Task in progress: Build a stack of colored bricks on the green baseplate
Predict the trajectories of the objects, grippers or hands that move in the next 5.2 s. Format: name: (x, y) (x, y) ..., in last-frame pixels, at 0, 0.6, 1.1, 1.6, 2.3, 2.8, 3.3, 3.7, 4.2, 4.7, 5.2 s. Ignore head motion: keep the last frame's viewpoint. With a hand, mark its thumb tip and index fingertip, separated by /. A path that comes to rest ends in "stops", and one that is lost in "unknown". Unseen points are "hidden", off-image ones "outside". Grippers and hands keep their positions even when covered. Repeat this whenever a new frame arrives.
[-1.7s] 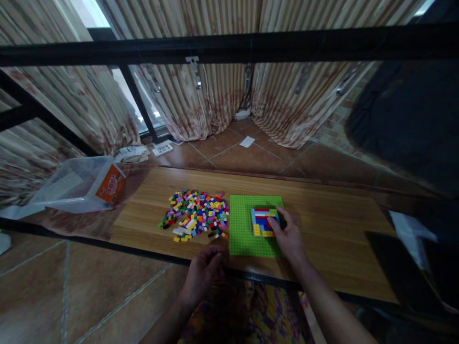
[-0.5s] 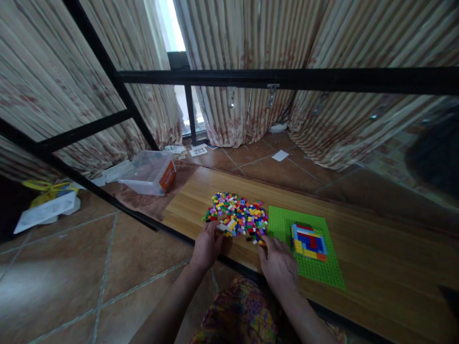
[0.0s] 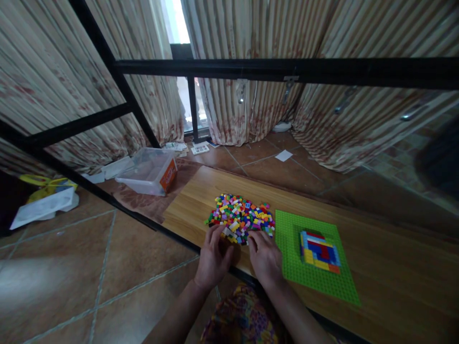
small blue brick: hidden hidden (250, 206) (307, 260) (333, 273) (325, 263) (313, 251) (314, 250) (314, 253) hidden hidden
left hand: (230, 248)/(227, 228) (234, 238)/(236, 226) (209, 226)/(209, 218) (201, 206)/(198, 200) (199, 204)/(198, 201) (200, 204)/(199, 201) (200, 205)/(200, 203) stops
right hand: (251, 239)/(246, 235) (270, 222)/(266, 217) (250, 206)/(247, 206) (306, 263)/(300, 256) (337, 279)/(331, 275) (329, 269)/(326, 257) (317, 253)/(312, 249) (317, 252)/(312, 250) (342, 259)/(338, 253) (316, 248)/(336, 243) (319, 248)/(335, 243)

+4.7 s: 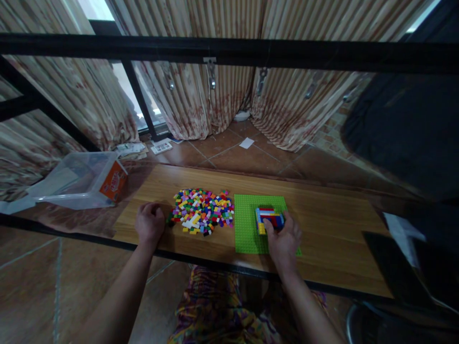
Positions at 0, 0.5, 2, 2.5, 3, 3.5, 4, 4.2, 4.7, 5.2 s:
right hand: (268, 221)/(284, 212) (271, 220)/(285, 212) (226, 205)/(226, 201) (243, 208)/(241, 207) (239, 203)/(234, 207) (231, 197)/(227, 196) (226, 205)/(226, 201) (225, 207)/(225, 201) (227, 207)/(224, 207) (229, 208)/(227, 208)

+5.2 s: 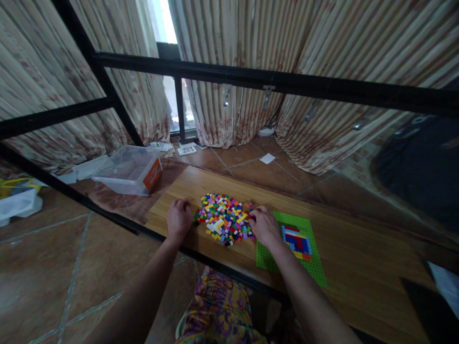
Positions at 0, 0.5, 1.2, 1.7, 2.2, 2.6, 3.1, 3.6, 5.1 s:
long red brick: hidden (249, 215) (264, 227) (301, 251) (298, 247) stops
right hand: (250, 218)/(248, 218) (249, 217)/(248, 215) (265, 229)/(262, 224) (306, 255)/(300, 250) (304, 251)/(300, 252) (302, 251)/(298, 252) (298, 250)/(292, 251) (300, 251)/(292, 252) (254, 254)/(246, 251)

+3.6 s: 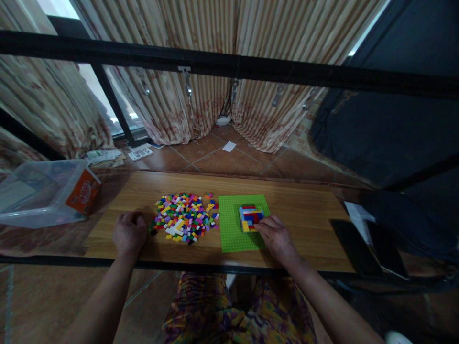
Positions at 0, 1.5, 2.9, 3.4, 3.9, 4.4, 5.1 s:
small dark red brick: hidden hidden (209, 217) (213, 219) (265, 222) (258, 222) (257, 222)
right hand: (257, 227)/(252, 230) (218, 244)/(211, 244) (211, 218)/(208, 214) (215, 221)/(211, 220) (268, 225)/(262, 219) (259, 224)/(256, 226) (258, 223)/(255, 226)

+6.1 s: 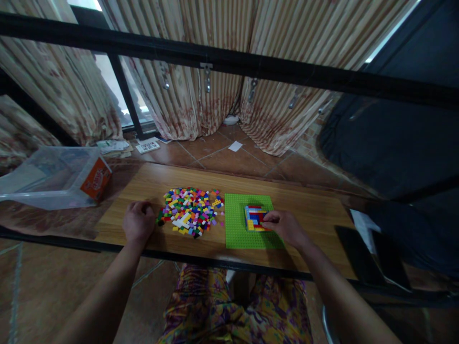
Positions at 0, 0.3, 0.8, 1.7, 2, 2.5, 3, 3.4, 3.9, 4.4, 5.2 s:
light blue square brick: hidden hidden hidden hidden (194, 235) (194, 229) (213, 233) (237, 241) (257, 239) (217, 227) (212, 230)
right hand: (263, 224)/(264, 225) (269, 218)/(268, 222) (263, 220)/(266, 224) (239, 234)/(239, 237) (196, 241)/(195, 238) (194, 234)/(194, 231) (217, 234)/(215, 230) (241, 238)/(238, 238) (261, 236)/(259, 240) (220, 231)/(220, 228) (224, 230)/(222, 221)

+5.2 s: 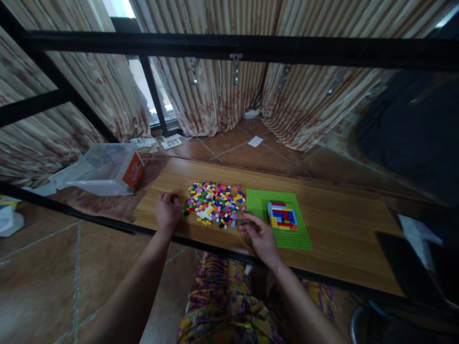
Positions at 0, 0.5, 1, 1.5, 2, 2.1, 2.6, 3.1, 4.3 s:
small purple brick: hidden (245, 218) (244, 216) (296, 222) stops
right hand: (246, 224)/(243, 215) (249, 217)/(242, 213) (247, 214)/(241, 217) (298, 221)/(295, 222) (293, 221)/(290, 223) (292, 221)/(289, 222) (300, 218)/(297, 218) (293, 220)/(295, 217) (252, 222)/(241, 219)

